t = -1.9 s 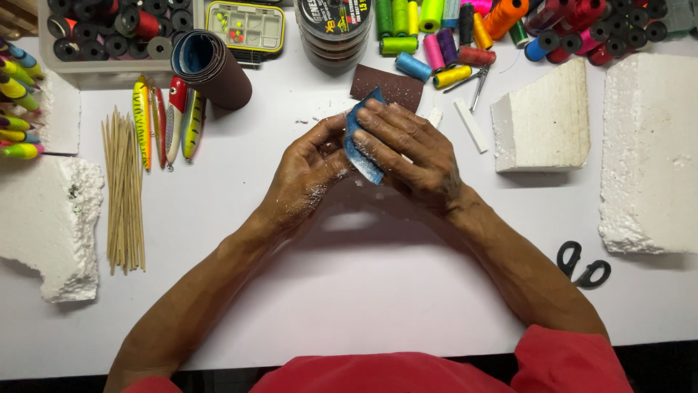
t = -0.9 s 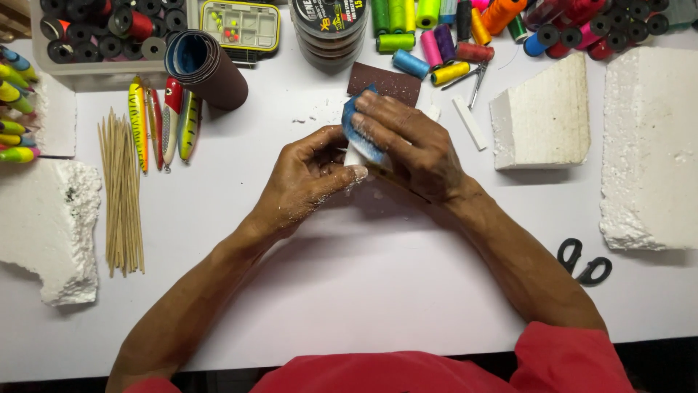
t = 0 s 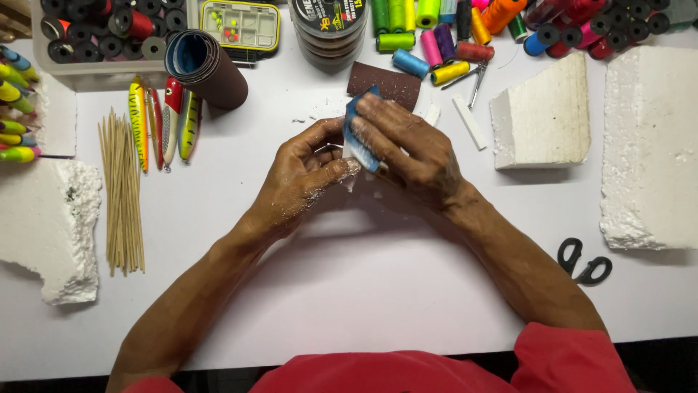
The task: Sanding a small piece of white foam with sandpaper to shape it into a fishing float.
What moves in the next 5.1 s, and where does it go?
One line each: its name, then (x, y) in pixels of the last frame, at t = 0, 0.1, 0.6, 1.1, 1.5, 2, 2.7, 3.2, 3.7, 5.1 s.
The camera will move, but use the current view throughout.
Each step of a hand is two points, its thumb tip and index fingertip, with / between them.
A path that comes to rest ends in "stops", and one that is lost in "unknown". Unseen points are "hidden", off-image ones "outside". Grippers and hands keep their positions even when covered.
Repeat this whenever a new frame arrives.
blue sandpaper piece: (358, 131) (371, 107) (362, 133) (386, 107) (379, 115) (364, 131) (357, 135) (376, 106) (361, 125) (391, 106)
left hand: (355, 160)/(361, 121) (352, 159)/(358, 123) (349, 154)/(364, 120) (333, 145)/(355, 107) (323, 138)/(354, 105) (349, 148)/(363, 114) (345, 145)/(361, 116) (342, 145)/(359, 119) (347, 140)/(364, 113) (349, 158)/(360, 121)
right hand: (359, 157)/(346, 123) (385, 119)/(368, 92) (355, 161)/(348, 122) (396, 122)/(379, 93) (385, 132)/(374, 100) (371, 157)/(354, 121) (361, 156)/(348, 127) (386, 125)/(368, 93) (360, 151)/(348, 113) (397, 125)/(383, 88)

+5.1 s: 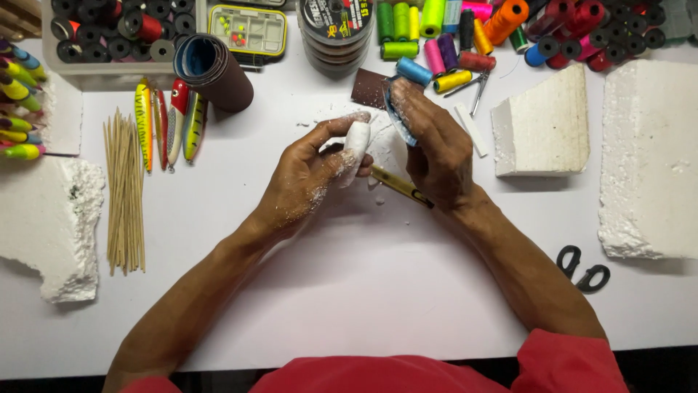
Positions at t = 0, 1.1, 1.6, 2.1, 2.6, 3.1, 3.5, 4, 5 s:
small tapered white foam piece: (354, 151) (345, 126) (355, 134) (365, 115) (356, 128) stops
blue sandpaper piece: (397, 112) (361, 150) (347, 166) stops
left hand: (353, 162)/(364, 126) (352, 145)/(345, 112) (334, 136)/(336, 133) (313, 122)/(322, 105) (299, 107)/(305, 92) (315, 121)/(332, 112) (313, 114)/(308, 104) (309, 117)/(329, 114) (344, 141)/(351, 111)
right hand: (402, 131)/(388, 95) (360, 154)/(362, 134) (368, 143)/(365, 114) (379, 132)/(383, 108) (366, 147)/(375, 126) (359, 152)/(371, 136) (361, 151)/(375, 134) (365, 153)/(378, 131) (372, 143)/(370, 130)

